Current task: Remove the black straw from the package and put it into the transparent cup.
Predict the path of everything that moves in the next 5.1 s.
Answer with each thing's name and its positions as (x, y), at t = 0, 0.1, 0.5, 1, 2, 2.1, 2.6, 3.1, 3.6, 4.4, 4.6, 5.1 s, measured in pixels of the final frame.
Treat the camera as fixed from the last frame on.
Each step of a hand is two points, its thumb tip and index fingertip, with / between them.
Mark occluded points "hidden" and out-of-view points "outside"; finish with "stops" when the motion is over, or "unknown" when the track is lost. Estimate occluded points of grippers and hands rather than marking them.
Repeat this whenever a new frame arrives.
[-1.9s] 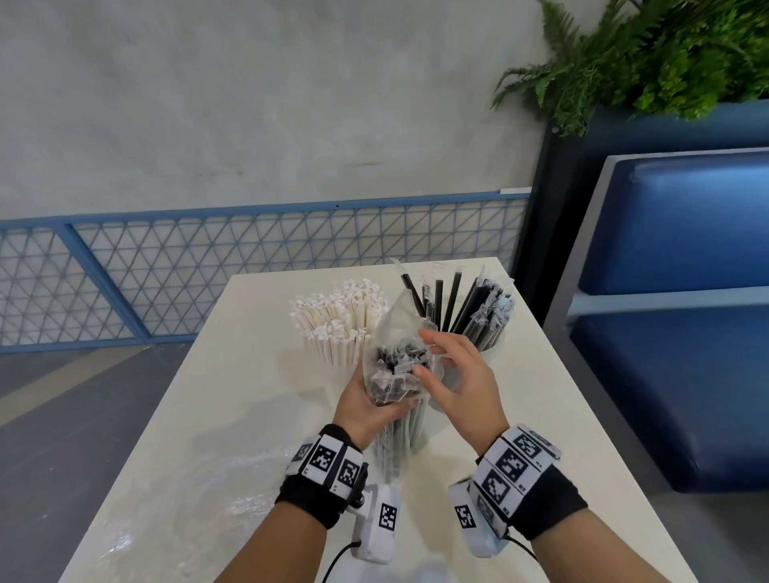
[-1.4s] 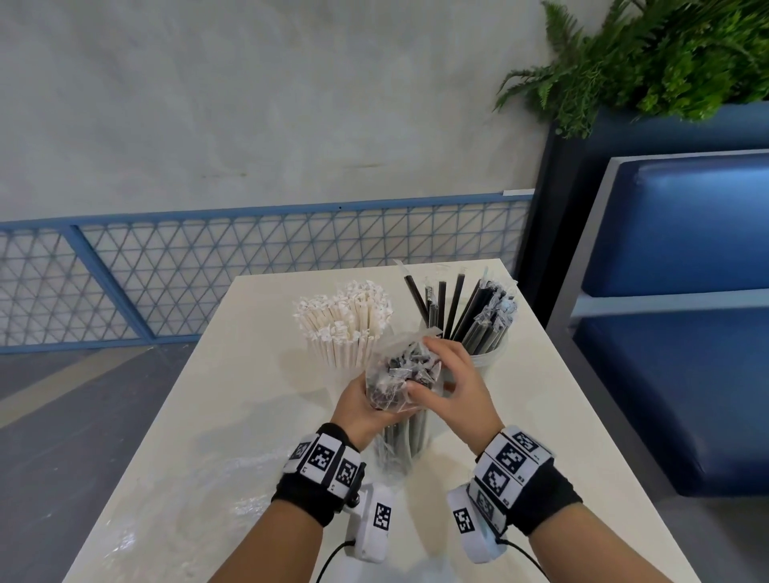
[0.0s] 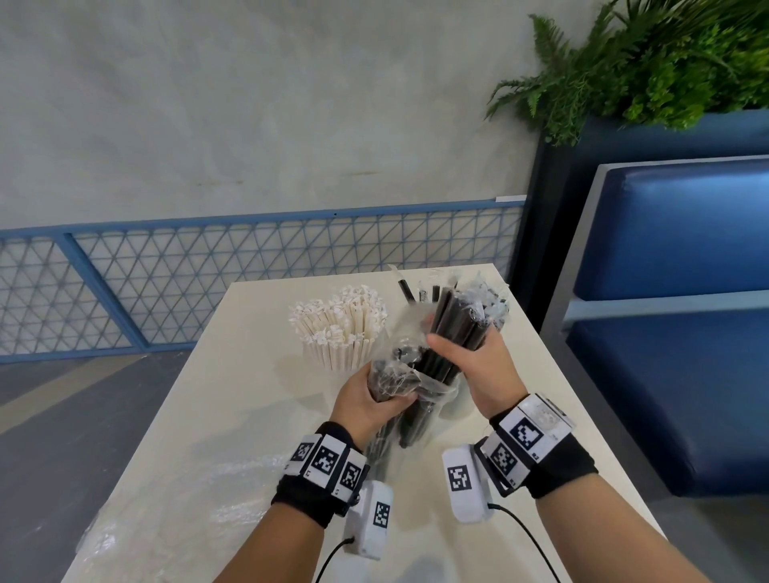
clear plastic straw bag: (402, 387) (401, 387) (402, 384) (405, 373) (377, 366) (379, 363) (383, 359) (386, 359) (387, 364) (392, 377) (390, 386) (405, 386)
bundle of wrapped black straws: (445, 355) (446, 355) (472, 326) (490, 301) (536, 260) (509, 282) (478, 304) (468, 316) (477, 315) stops
bundle of wrapped black straws: (387, 409) (387, 409) (386, 408) (393, 397) (369, 390) (371, 387) (375, 382) (379, 382) (380, 384) (389, 389) (387, 392) (398, 403)
left hand: (417, 396)/(404, 367) (419, 393)/(407, 366) (417, 393)/(404, 369) (421, 380)/(408, 356) (383, 368)/(371, 357) (383, 366)/(372, 354) (385, 360)/(374, 347) (388, 362)/(377, 348) (392, 363)/(378, 348) (415, 377)/(399, 347) (410, 383)/(400, 354) (425, 422)/(422, 357)
right hand: (422, 339)/(432, 319) (423, 347)/(428, 329) (458, 299)/(459, 296) (440, 318)/(447, 305) (500, 258)/(510, 260) (476, 277)/(488, 278) (473, 269)/(499, 237) (449, 310)/(443, 304) (434, 323)/(427, 311) (418, 337)/(414, 329) (397, 370)/(400, 346) (385, 395)/(398, 352)

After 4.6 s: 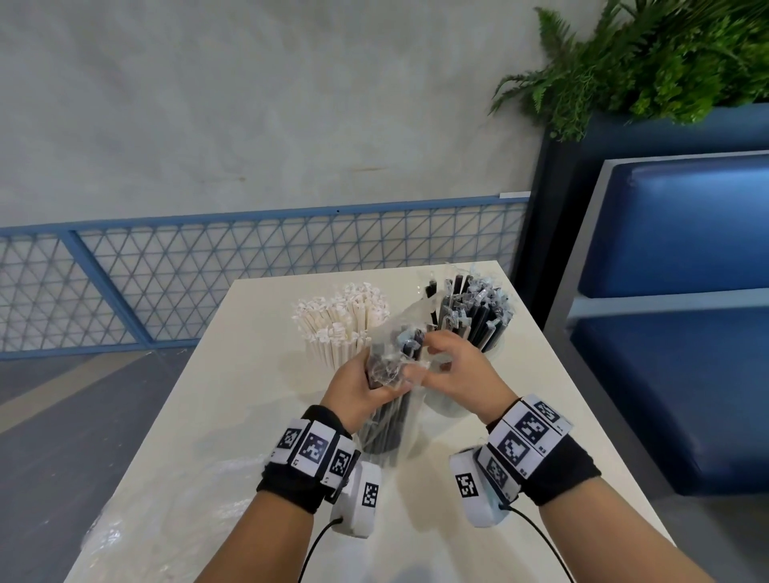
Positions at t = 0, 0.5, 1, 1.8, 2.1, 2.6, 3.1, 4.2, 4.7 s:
clear plastic straw bag: (393, 385) (407, 385) (413, 388) (417, 375) (418, 366) (423, 358) (382, 349) stops
bundle of wrapped black straws: (389, 391) (401, 402) (415, 394) (440, 353) (457, 333) (483, 324) (544, 274) (466, 315) (458, 314)
left hand: (413, 381)/(403, 352) (427, 421)/(424, 355) (439, 412)/(434, 385) (429, 408)/(416, 375) (422, 417)/(409, 382) (413, 404)/(401, 372) (372, 387)/(364, 377) (381, 363)/(377, 357) (384, 365)/(378, 360)
right hand: (400, 369)/(403, 344) (388, 394)/(401, 350) (399, 355)/(405, 337) (418, 334)/(425, 324) (442, 308)/(450, 297) (468, 295)/(471, 292) (532, 248)/(544, 246) (445, 312)/(461, 305) (470, 289)/(462, 270)

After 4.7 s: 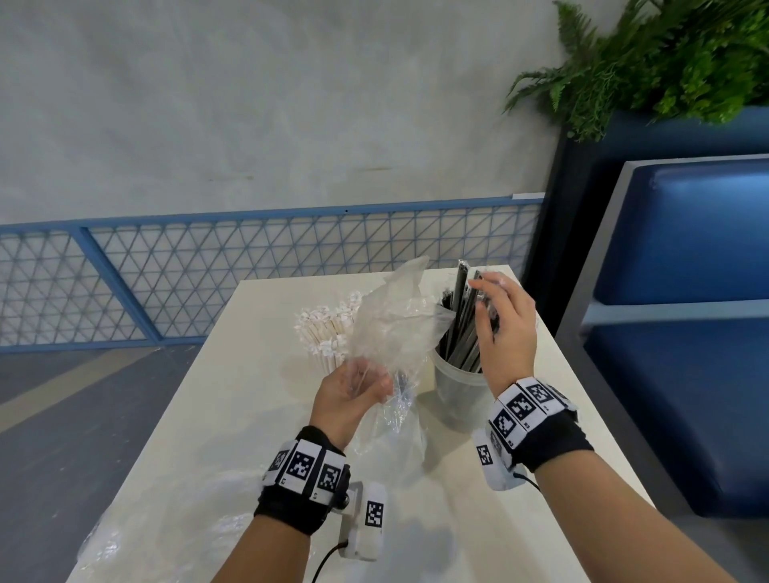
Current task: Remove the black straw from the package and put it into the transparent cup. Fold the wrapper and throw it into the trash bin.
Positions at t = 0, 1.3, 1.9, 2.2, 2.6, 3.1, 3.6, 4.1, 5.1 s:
clear plastic straw bag: (390, 361) (370, 393) (325, 482) (330, 491) (327, 507) (352, 504) (360, 506) (383, 503) (423, 483)
bundle of wrapped black straws: (469, 327) (478, 338) (478, 338) (478, 338) (478, 338) (478, 338) (478, 338) (478, 338) (483, 318)
left hand: (389, 381)/(383, 376) (345, 398)/(260, 371) (323, 436)/(303, 419) (249, 433)/(240, 456) (250, 452)/(259, 472) (344, 530)/(318, 456) (331, 546)/(298, 454) (380, 485)/(355, 440) (496, 313)/(453, 266)
right hand: (482, 302)/(474, 281) (453, 433)/(448, 445) (410, 473)/(410, 489) (416, 437)/(424, 419) (391, 492)/(391, 467) (389, 531)/(401, 458) (405, 551)/(423, 456) (415, 464)/(434, 428) (488, 306)/(525, 271)

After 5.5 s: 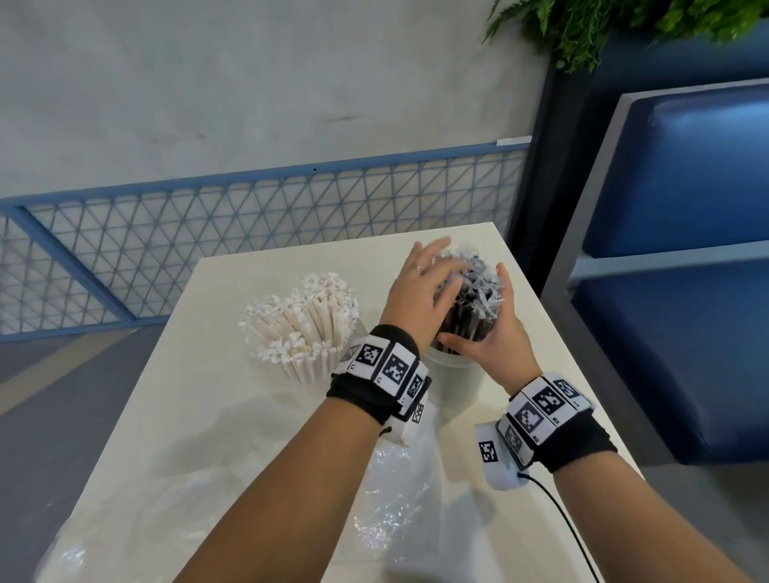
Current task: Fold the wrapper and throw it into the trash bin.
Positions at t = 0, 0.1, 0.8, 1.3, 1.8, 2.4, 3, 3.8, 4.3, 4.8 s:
clear plastic straw bag: (394, 505) (394, 505) (394, 505) (394, 505) (311, 533) (225, 549) outside (124, 551) (245, 558) outside
empty clear plastic wrapper: (138, 529) (138, 529) (138, 529) (138, 529) (138, 529) (201, 412) (224, 364) (301, 345) (375, 345) (614, 359)
left hand: (459, 277)/(469, 249) (460, 291)/(467, 270) (465, 308)/(399, 246) (335, 437)/(326, 413) (274, 515)/(259, 453) (244, 466)/(217, 399) (189, 491)/(189, 482) (219, 492)/(214, 460) (303, 451)/(287, 476) (497, 461)/(524, 429)
right hand: (432, 336)/(497, 261) (435, 338)/(493, 270) (448, 316)/(507, 260) (420, 419)/(438, 392) (368, 504)/(379, 435) (280, 478)/(282, 468) (271, 478)/(287, 438) (279, 442)/(273, 452) (394, 457)/(381, 440) (645, 507)/(654, 474)

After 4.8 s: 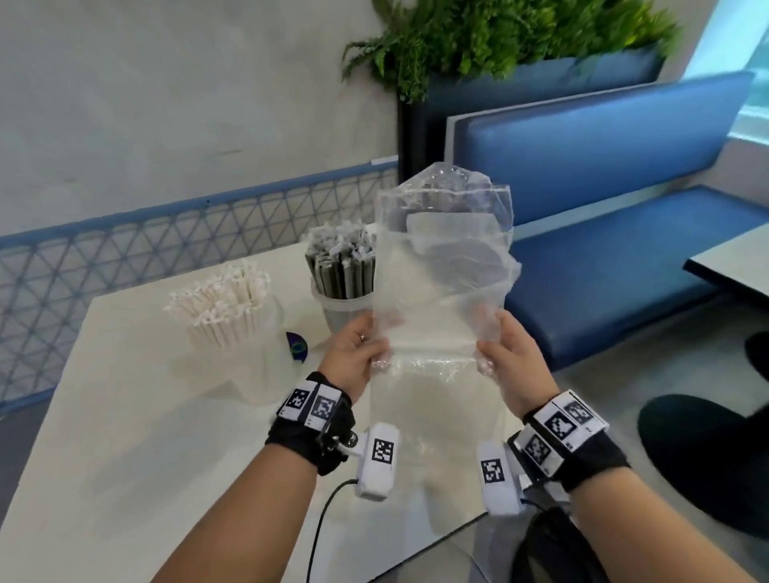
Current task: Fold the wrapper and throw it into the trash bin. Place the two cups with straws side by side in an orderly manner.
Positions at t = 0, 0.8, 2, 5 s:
clear plastic straw bag: (439, 337) (597, 356) hidden hidden
empty clear plastic wrapper: (445, 264) (579, 366) hidden hidden
left hand: (389, 347)/(398, 315) (564, 342)/(545, 328) unknown
right hand: (478, 346)/(472, 317) (637, 343)/(632, 339) unknown

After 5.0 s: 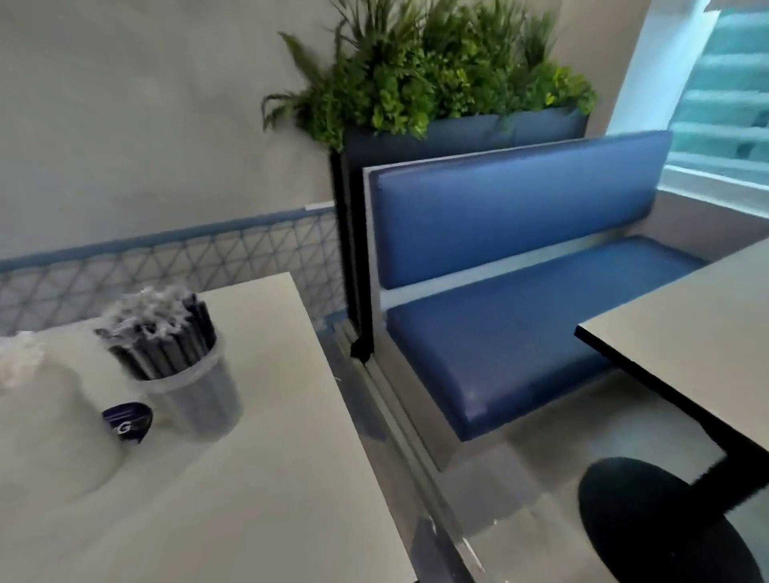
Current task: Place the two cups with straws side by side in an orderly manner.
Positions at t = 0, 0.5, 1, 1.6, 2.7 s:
bundle of wrapped black straws: (162, 339) (162, 339) (162, 339) (162, 339) (118, 296)
transparent cup for black straws: (196, 394) (196, 394) (196, 394) (194, 396) (145, 347)
cup of white straws: (42, 427) (42, 427) (42, 427) (44, 424) (36, 349)

